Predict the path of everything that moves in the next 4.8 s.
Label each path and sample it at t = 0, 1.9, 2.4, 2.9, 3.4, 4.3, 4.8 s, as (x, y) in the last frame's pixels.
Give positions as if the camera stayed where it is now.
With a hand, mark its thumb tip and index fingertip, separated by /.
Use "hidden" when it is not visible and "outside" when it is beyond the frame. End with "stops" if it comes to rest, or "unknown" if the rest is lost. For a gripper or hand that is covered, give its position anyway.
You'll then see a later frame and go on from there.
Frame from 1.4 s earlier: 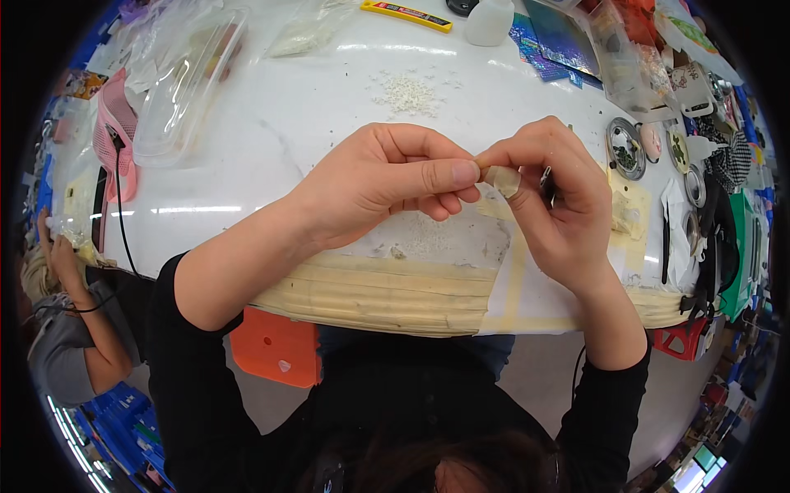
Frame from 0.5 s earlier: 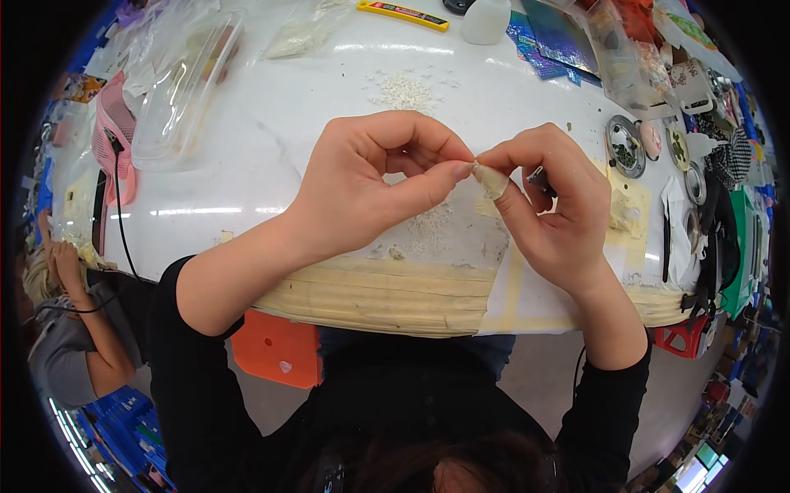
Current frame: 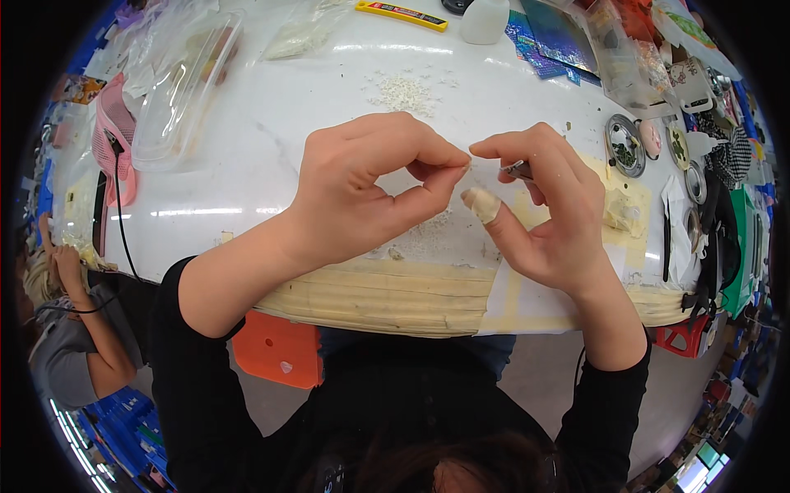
metal craft knife: (520, 170) (490, 172) (487, 178) (490, 172) (490, 176) (507, 159) (505, 159)
right hand: (490, 184)/(486, 162) (491, 179)/(500, 173) (498, 184)/(498, 174) (484, 176)/(504, 175) (485, 180)/(501, 176) (488, 165)/(513, 161) (482, 171)/(505, 161)

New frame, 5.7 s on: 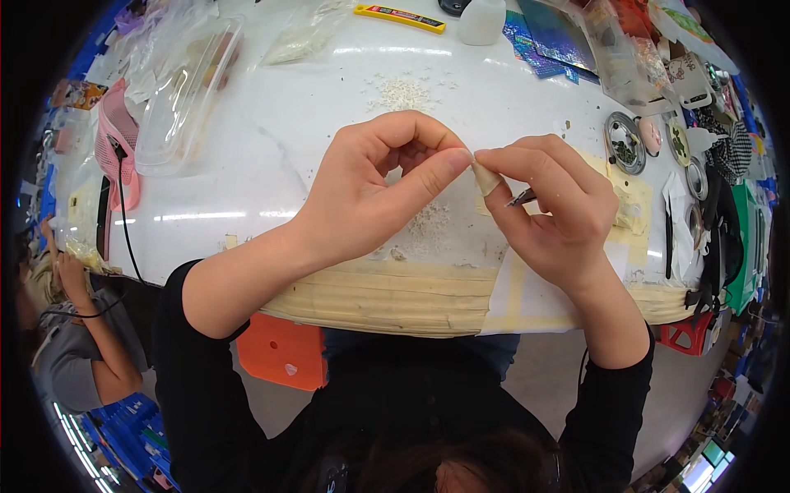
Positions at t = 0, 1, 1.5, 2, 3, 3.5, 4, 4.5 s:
metal craft knife: (525, 196) (498, 169) (495, 170) (493, 175) (500, 170) (527, 186) (535, 186) (496, 156)
tiny white plastic piece: (473, 157) (478, 170) (478, 171) (476, 174) (475, 167) (471, 162) (474, 164) (457, 155)
left hand: (454, 167)/(457, 160) (441, 171)/(470, 160) (440, 170)/(470, 162) (439, 172)/(469, 163) (444, 173)/(462, 164) (458, 169)/(460, 170) (459, 173)/(464, 168) (442, 166)/(444, 163)
right hand: (495, 177)/(486, 159) (476, 178)/(505, 173) (478, 179)/(501, 173) (483, 180)/(502, 176) (494, 172)/(504, 169) (507, 181)/(477, 153) (499, 179)/(493, 163) (471, 188)/(486, 157)

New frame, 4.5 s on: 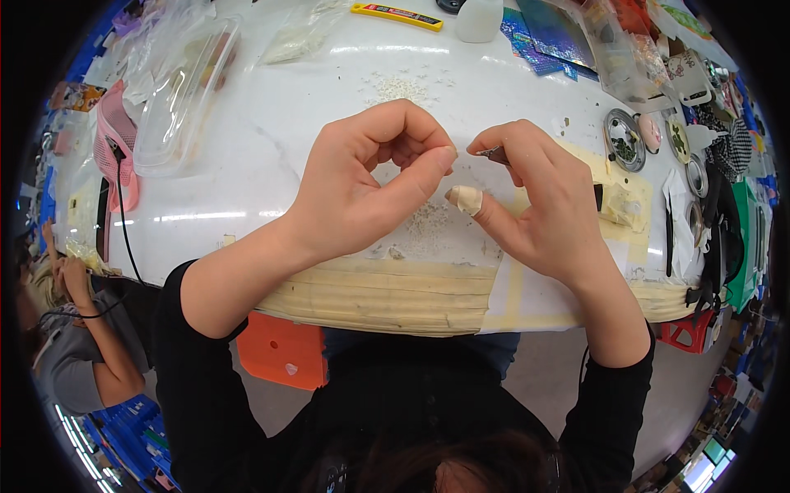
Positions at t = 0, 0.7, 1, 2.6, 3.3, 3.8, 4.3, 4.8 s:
metal craft knife: (495, 154) (486, 166) (488, 164) (482, 171) (466, 196) (453, 197) (450, 201) (511, 153)
tiny white plastic piece: (456, 153) (464, 167) (464, 168) (462, 174) hidden hidden hidden hidden
left hand: (440, 164)/(442, 160) (451, 174)/(448, 177) (443, 177)/(446, 173) (429, 175)/(451, 170) (398, 113)/(387, 112) (420, 129)/(421, 121) (426, 131)/(427, 123) (438, 192)/(434, 182)
right hand: (470, 186)/(485, 155) (472, 178)/(497, 170) (476, 177)/(499, 169) (496, 178)/(496, 169) (481, 200)/(470, 188) (470, 203)/(462, 191) (470, 204)/(462, 191) (499, 162)/(493, 145)

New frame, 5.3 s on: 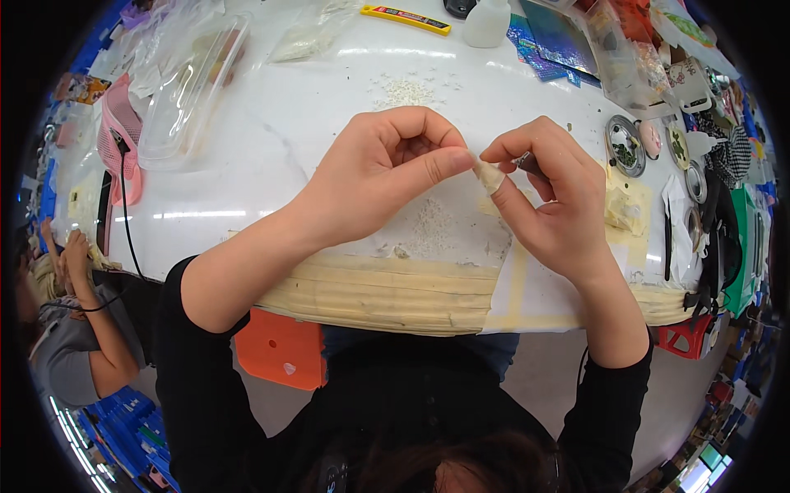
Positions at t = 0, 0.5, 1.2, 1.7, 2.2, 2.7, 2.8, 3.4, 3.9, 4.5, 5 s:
metal craft knife: (527, 163) (535, 178) (519, 173) (498, 168) (493, 170) stops
left hand: (464, 167)/(456, 166) (466, 172)/(464, 170) (456, 179)/(463, 167) (449, 170)/(463, 166) (447, 170)/(464, 168) (454, 174)/(455, 167) (458, 168)/(452, 168) (452, 178)/(458, 172) (447, 176)/(461, 169) (445, 173)/(464, 168) (453, 177)/(459, 171)
right hand: (500, 175)/(497, 156) (502, 182)/(494, 162) (492, 188)/(491, 165) (480, 176)/(508, 172) (488, 177)/(501, 171) (489, 179)/(504, 173) (487, 178)/(508, 174) (483, 178)/(503, 171) stops

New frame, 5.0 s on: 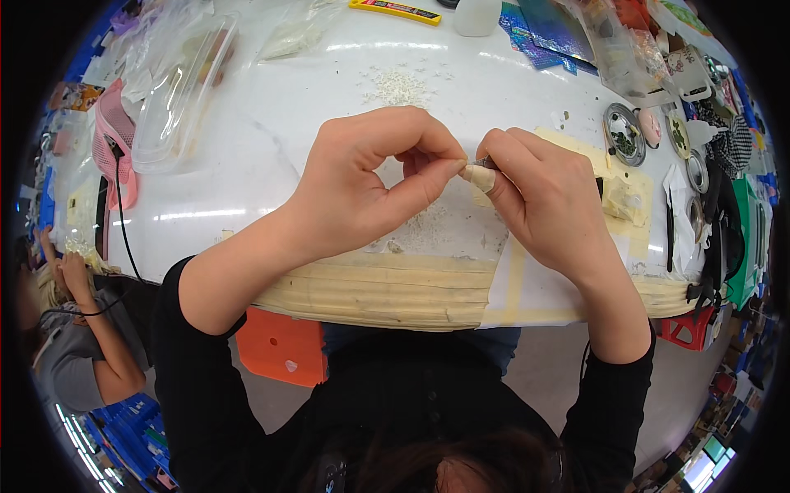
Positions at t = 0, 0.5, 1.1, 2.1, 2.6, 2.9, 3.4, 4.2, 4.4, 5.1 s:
metal craft knife: (486, 163) (491, 157) (525, 172) (636, 135) (618, 133) (605, 140) (548, 183) (538, 184) (528, 190) (529, 187)
tiny white plastic piece: (467, 163) (460, 152) (464, 149) hidden hidden (495, 157) (457, 149) (474, 155) (466, 162) (461, 159)
left hand: (445, 170)/(451, 163) (455, 154)/(448, 163) (454, 155)/(458, 161) (455, 157)/(457, 149) (500, 201)/(496, 189) (485, 145)/(480, 149) (444, 147)/(463, 121) (453, 171)/(465, 163) (450, 172)/(457, 169) (448, 169)/(449, 172)
right hand: (479, 171)/(495, 165) (478, 170)/(496, 160) (496, 172)/(479, 149) (580, 104)/(571, 91) (564, 103)/(562, 92) (549, 111)/(548, 100) (508, 177)/(487, 145) (506, 174)/(490, 155) (501, 179)/(484, 158) (498, 179)/(475, 152)

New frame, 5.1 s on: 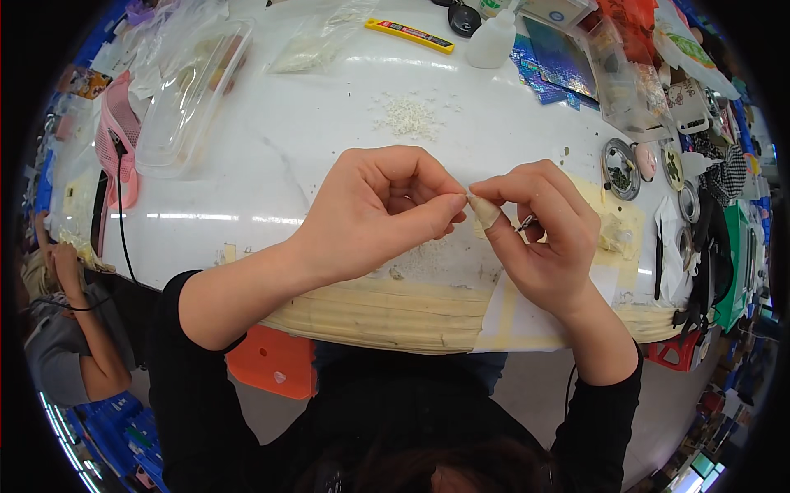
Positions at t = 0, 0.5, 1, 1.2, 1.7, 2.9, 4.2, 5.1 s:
metal craft knife: (528, 223) (519, 218) (519, 224) (527, 217) (502, 196) (489, 203) stops
left hand: (454, 202)/(454, 205) (458, 208)/(465, 206) (457, 193)/(464, 201) (455, 184)/(464, 193) (449, 205)/(461, 196) (444, 202)/(467, 192) stops
right hand: (499, 214)/(480, 189) (500, 212)/(479, 191) (505, 213)/(479, 187) (503, 210)/(478, 184) (468, 214)/(492, 198) (488, 212)/(495, 204) (467, 212)/(503, 209) (494, 211)/(497, 204)

